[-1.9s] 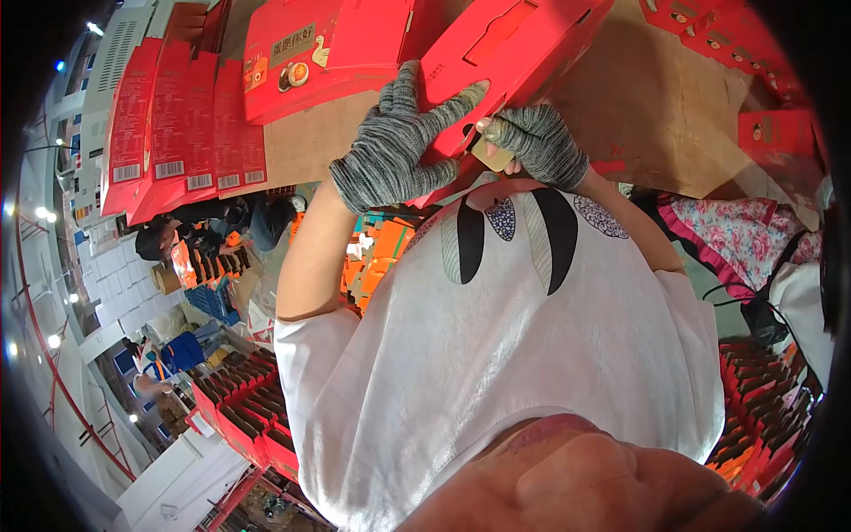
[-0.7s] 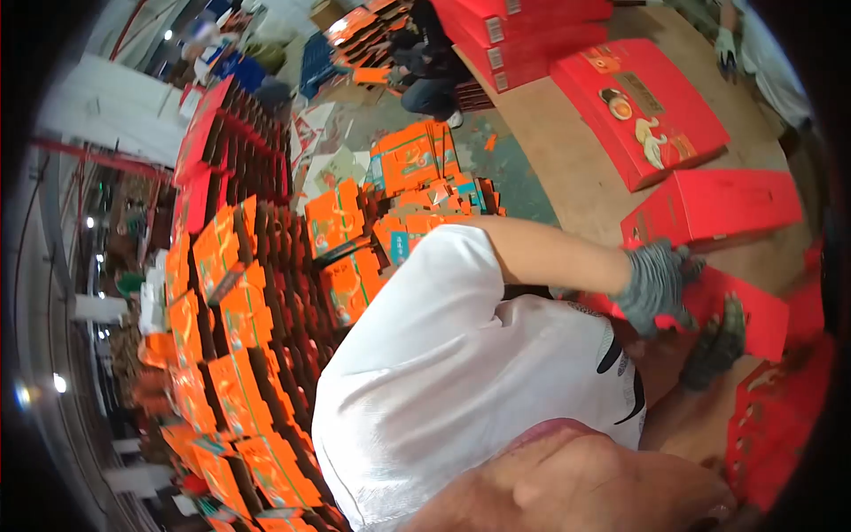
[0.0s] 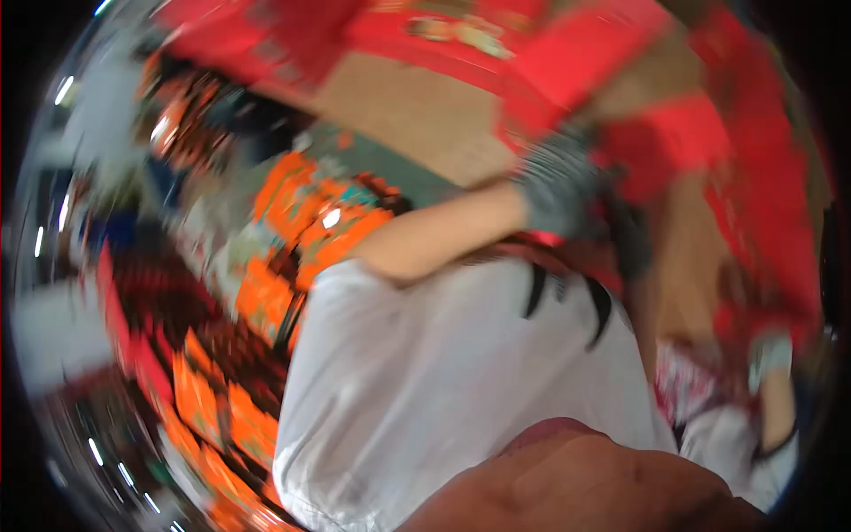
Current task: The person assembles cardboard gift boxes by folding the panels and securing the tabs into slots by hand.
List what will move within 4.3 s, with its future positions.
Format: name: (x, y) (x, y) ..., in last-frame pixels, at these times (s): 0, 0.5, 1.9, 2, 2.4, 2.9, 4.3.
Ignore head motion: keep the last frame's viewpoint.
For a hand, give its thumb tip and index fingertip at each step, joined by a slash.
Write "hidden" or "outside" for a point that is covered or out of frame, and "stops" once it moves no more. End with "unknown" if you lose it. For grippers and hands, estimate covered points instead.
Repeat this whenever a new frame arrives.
red cardboard gift box: (638, 153) (622, 157) (614, 153) (610, 158) (627, 147) (698, 83) (698, 83)
red cardboard gift box: (578, 64) (578, 64) (578, 64) (578, 64) (578, 64) (578, 64) (708, 88)
red gift box with brown-lined flaps: hidden hidden hidden hidden (768, 155) (768, 155) (785, 135)
left hand: (595, 227)/(620, 172) (590, 220)/(629, 174) (601, 214)/(629, 170) (587, 217)/(609, 155) (590, 230)/(592, 170) (705, 188)/(725, 148) (635, 160)/(618, 86)
right hand: (612, 192)/(597, 208) (616, 207)/(597, 235) (614, 225)/(610, 210) (631, 220)/(632, 209) (675, 205)/(676, 188) (707, 217)/(708, 208) (781, 100)/(782, 112)

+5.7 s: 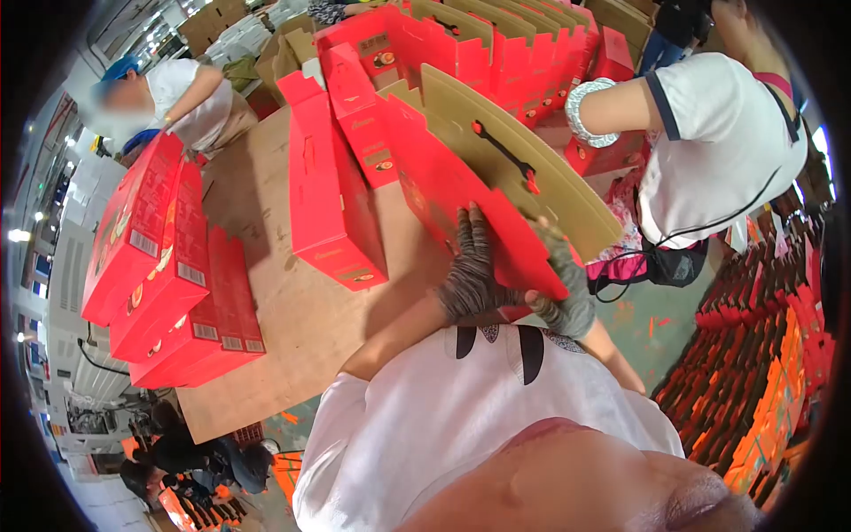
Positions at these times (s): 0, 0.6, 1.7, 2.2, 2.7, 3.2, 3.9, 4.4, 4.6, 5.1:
red gift box with brown-lined flaps: (485, 193) (489, 187) (368, 295) (341, 299) (356, 316) (351, 307) (382, 286) (382, 287) (349, 290) (308, 303)
left hand: (528, 273)/(496, 210) (541, 298)/(490, 233) (281, 349)/(272, 339) (270, 396)/(263, 379) (301, 386)/(297, 374) (279, 370)/(271, 361) (337, 366)/(291, 303) (343, 367)/(295, 320) (334, 356)/(289, 310) (326, 341)/(294, 298)
right hand: (523, 292)/(537, 225) (602, 299)/(593, 267) (467, 251)/(471, 244) (429, 184)/(428, 170) (478, 206)/(460, 198) (432, 200)/(428, 177) (385, 250)/(391, 224) (373, 253)/(379, 232) (365, 239)/(378, 230) (349, 244)/(351, 232)

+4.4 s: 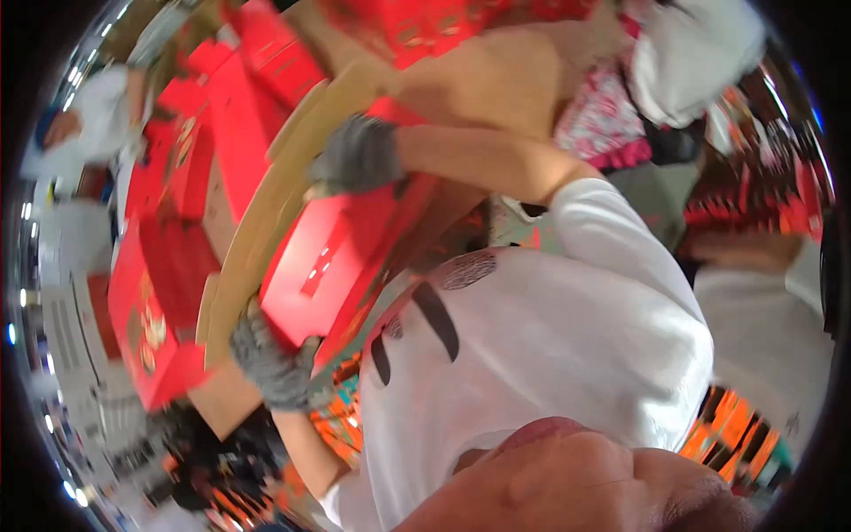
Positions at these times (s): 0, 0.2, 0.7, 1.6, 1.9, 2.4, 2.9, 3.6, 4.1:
red gift box with brown-lined flaps: (332, 239) (317, 244) (301, 239) (320, 233) (317, 231) (275, 289) (272, 260) (290, 244) (299, 244)
left hand: (321, 332)/(256, 298) (309, 322)/(250, 287) (296, 309)/(251, 272) (250, 297)/(235, 300) (251, 302)/(235, 304) (242, 308)/(237, 298) (239, 316)/(239, 307) (238, 311)/(232, 300) (210, 254)/(241, 244)
right hand: (320, 199)/(324, 173) (310, 185)/(325, 170) (294, 195)/(296, 181) (271, 133)/(245, 144) (269, 134)/(252, 143) (235, 232)/(219, 233) (294, 331)/(241, 309) (330, 267)/(280, 227) (328, 269)/(284, 226)

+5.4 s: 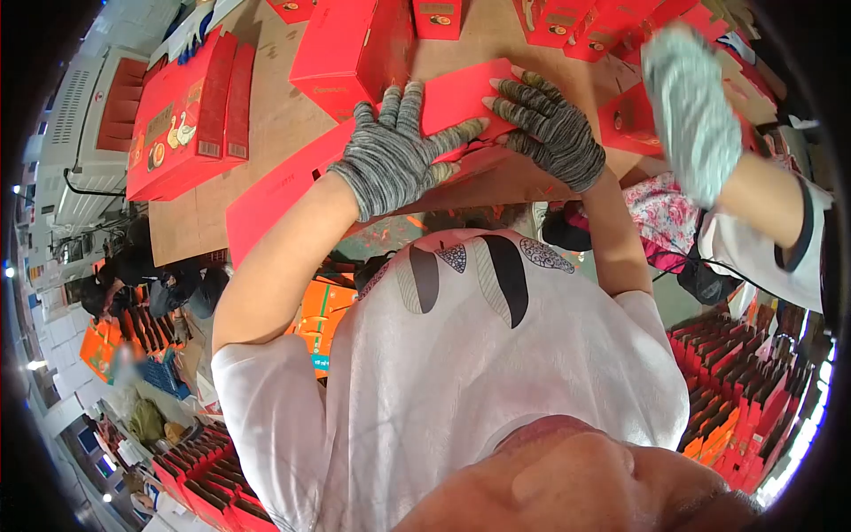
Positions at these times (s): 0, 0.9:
red gift box with brown-lined flaps: (379, 166) (380, 144)
left hand: (452, 168)/(470, 114) (458, 139)/(484, 95)
right hand: (503, 136)/(492, 99) (494, 61)/(495, 31)

